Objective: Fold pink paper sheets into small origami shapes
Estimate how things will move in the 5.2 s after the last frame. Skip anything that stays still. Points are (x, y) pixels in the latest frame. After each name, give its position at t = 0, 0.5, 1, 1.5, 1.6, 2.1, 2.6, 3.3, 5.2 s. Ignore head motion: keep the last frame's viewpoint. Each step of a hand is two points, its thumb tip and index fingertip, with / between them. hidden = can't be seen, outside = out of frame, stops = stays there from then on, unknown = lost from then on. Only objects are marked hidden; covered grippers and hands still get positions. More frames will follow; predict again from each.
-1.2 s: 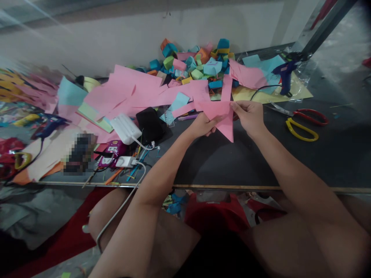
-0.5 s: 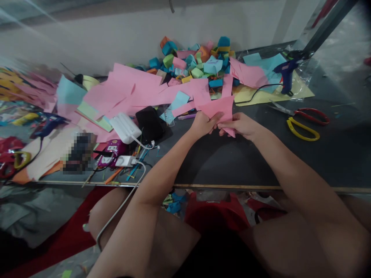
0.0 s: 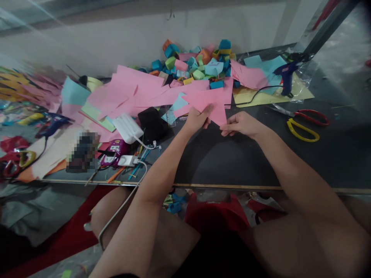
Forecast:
pink origami paper: (210, 101) (219, 109) (219, 111) (206, 98) (204, 97) (206, 98) (207, 95) (200, 89) (182, 88)
scissors with yellow and red handles: (296, 119) (296, 119) (296, 119) (296, 119) (296, 119) (296, 119) (296, 119) (296, 119) (236, 103)
left hand: (216, 102)/(208, 119) (224, 111)/(218, 123) (224, 111)/(218, 115) (214, 100)/(209, 107) (210, 96)/(208, 104) (180, 84)/(194, 94) (213, 96)/(211, 110) (213, 94)/(212, 108) (207, 91)/(208, 101)
right hand: (215, 130)/(221, 129) (227, 101)/(229, 108) (227, 102)/(228, 110) (216, 117)/(221, 121) (215, 119)/(220, 122) (219, 117)/(222, 120) (219, 114)/(224, 117) (223, 112)/(226, 116) (221, 107)/(231, 113)

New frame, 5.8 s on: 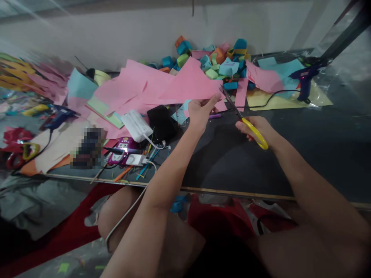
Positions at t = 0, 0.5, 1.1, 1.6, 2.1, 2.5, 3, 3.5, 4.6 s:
pink origami paper: (192, 83) (196, 83) (198, 87) stops
left hand: (220, 90)/(219, 99) (223, 91)/(222, 101) (226, 94)/(223, 103) stops
right hand: (230, 125)/(241, 130) (230, 127)/(242, 132) (230, 127)/(244, 134) (230, 130)/(244, 132) (232, 125)/(244, 133) (235, 126)/(244, 133) (233, 127)/(245, 133) stops

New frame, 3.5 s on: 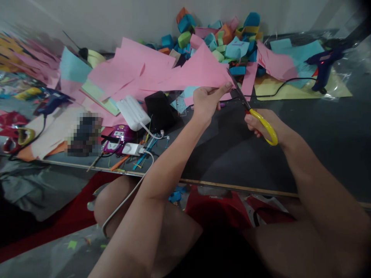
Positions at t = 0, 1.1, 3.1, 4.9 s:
pink origami paper: (203, 69) (204, 71) (203, 65) (210, 65)
left hand: (235, 76)/(229, 91) (233, 76)/(227, 90) (219, 66)/(216, 88) (234, 76)/(223, 100)

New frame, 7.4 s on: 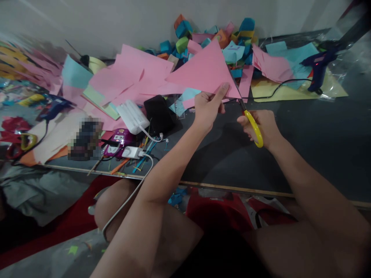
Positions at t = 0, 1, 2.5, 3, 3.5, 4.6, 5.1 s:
pink origami paper: (207, 72) (242, 99) (234, 84) (223, 79) (211, 71) (190, 62) (190, 63)
scissors with yellow and red handles: (245, 111) (289, 87) (275, 92) (271, 92) (256, 100) (246, 114) (245, 113)
left hand: (231, 76)/(221, 103) (249, 123)/(232, 126) (220, 82)/(219, 86) (238, 92)/(227, 108) (235, 92)/(228, 99) (223, 79)/(218, 85) (222, 77)/(218, 86)
right hand: (231, 114)/(247, 127) (258, 93)/(255, 109) (236, 112)/(254, 107) (234, 111)/(251, 108) (239, 105)/(247, 113) (231, 119)/(243, 124) (231, 119)/(245, 126)

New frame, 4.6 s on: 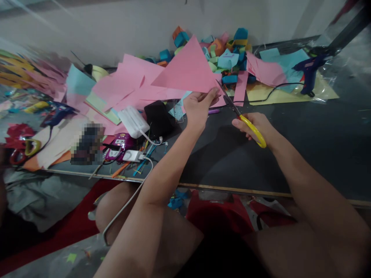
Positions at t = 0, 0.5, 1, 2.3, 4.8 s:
pink origami paper: (187, 70) (187, 70) (188, 72) (191, 74) (201, 77)
left hand: (218, 85)/(214, 91) (218, 83)/(214, 91) (217, 85)/(214, 90) (210, 85)/(212, 86) (219, 84)/(219, 95)
right hand: (227, 122)/(239, 126) (227, 122)/(241, 129) stops

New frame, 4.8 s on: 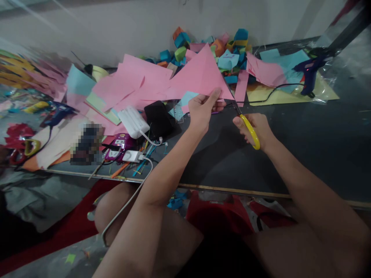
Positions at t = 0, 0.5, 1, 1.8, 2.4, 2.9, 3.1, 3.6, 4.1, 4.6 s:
pink origami paper: (201, 77) (201, 78) (206, 78) (239, 95) (238, 107) (248, 108) (248, 93) (248, 90) (241, 101) (243, 103)
scissors with yellow and red handles: (241, 115) (245, 110) (249, 106) (292, 114) stops
left hand: (219, 84)/(219, 96) (218, 83)/(218, 93) (222, 86)/(220, 97) (244, 115)/(233, 116) (243, 128)/(239, 124) (245, 118)/(242, 104) (228, 99)/(227, 104) (227, 93)/(226, 101) (229, 101)/(223, 103) (232, 102)/(228, 108)

